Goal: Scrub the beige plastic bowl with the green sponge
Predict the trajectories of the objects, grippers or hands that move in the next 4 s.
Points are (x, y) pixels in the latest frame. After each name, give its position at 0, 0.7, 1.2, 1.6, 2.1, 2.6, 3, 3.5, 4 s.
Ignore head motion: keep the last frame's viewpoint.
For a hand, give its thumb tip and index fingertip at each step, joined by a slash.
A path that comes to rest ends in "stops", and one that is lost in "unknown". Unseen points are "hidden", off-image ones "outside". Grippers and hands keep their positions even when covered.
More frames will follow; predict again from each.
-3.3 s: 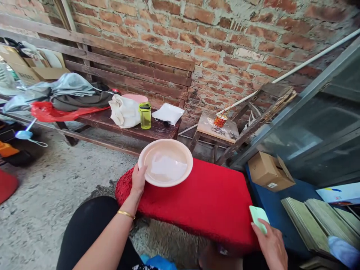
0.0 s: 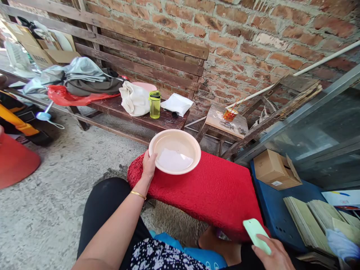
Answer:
light green scrub brush: (257, 236) (247, 221) (259, 228) (262, 232) (232, 224) (229, 223) (240, 229) (220, 213) (231, 211)
left hand: (156, 154)/(155, 151) (175, 156)/(173, 156) (202, 158)/(197, 163) (247, 218)/(248, 223) (207, 221)/(215, 212) (187, 214)/(201, 199) (191, 217)/(202, 199) (192, 219)/(201, 197) (188, 211)/(191, 188)
right hand: (256, 243)/(255, 236) (242, 224)/(244, 221) (256, 228)/(256, 228) (258, 232)/(258, 232) (231, 232)/(230, 228) (230, 232)/(229, 225) (240, 235)/(239, 230) (217, 219)/(217, 213) (226, 217)/(228, 213)

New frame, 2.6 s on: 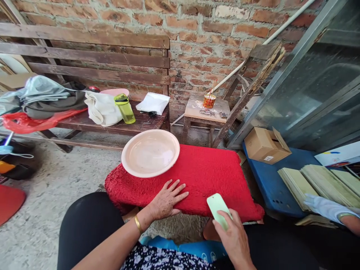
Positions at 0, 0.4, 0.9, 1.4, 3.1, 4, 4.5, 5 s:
light green scrub brush: (219, 211) (230, 214) (207, 203) (218, 200) (226, 206) (159, 198) (163, 191) (213, 185)
left hand: (178, 212)/(189, 193) (181, 214)/(189, 194) (182, 217)/(188, 192) (175, 210)/(177, 185) (165, 197)/(168, 185) (142, 186)/(145, 187) (143, 186)/(146, 186) (153, 190)/(150, 187)
right hand: (220, 220)/(220, 213) (229, 221)/(230, 215) (204, 211)/(205, 204) (213, 207)/(217, 201) (217, 209)/(221, 203) (159, 206)/(160, 200) (161, 201)/(164, 194) (209, 190)/(214, 185)

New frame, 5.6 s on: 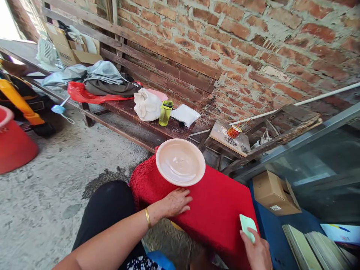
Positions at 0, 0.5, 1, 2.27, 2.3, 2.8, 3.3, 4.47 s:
light green scrub brush: (249, 229) (239, 236) (222, 231) (249, 218) (243, 210) (216, 172) (250, 200) (224, 207)
left hand: (189, 209)/(190, 202) (191, 205)/(194, 195) stops
right hand: (242, 228)/(246, 226) (236, 244)/(236, 237) (221, 241)/(220, 231) (241, 213)/(243, 211) (241, 213)/(243, 211) (214, 176)/(215, 173) (247, 201)/(248, 201) (224, 217)/(222, 210)

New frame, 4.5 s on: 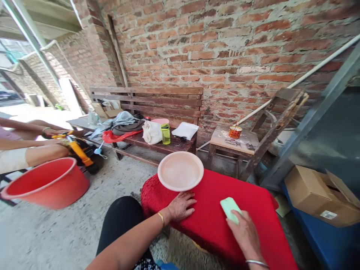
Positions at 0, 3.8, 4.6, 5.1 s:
light green scrub brush: (231, 211) hidden hidden (216, 211)
left hand: (193, 211)/(197, 202) (145, 178)/(148, 184) (156, 186)/(157, 191) (158, 185)/(155, 189)

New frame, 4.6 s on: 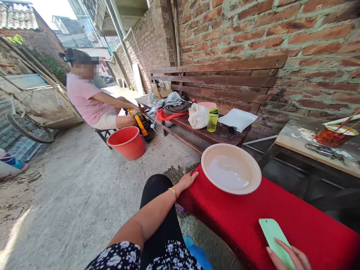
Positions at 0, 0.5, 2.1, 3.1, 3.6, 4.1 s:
light green scrub brush: hidden (276, 240) (261, 239) outside outside outside
left hand: (198, 172)/(197, 177) (199, 172)/(195, 174) (203, 170)/(199, 170) stops

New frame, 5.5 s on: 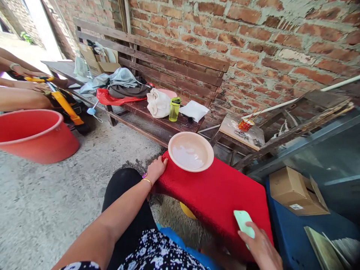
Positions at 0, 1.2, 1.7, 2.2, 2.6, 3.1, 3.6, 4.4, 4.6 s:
light green scrub brush: (245, 224) (184, 182) (234, 205) (196, 184) (214, 190) (224, 189) (217, 192) (252, 207) (230, 194)
right hand: (244, 229)/(246, 224) (184, 191)/(184, 184) (234, 209)/(233, 206) (197, 191)/(197, 185) (215, 195)/(215, 191) (224, 190)/(225, 189) (217, 199)/(218, 193) (249, 206)/(251, 206) (228, 200)/(229, 196)

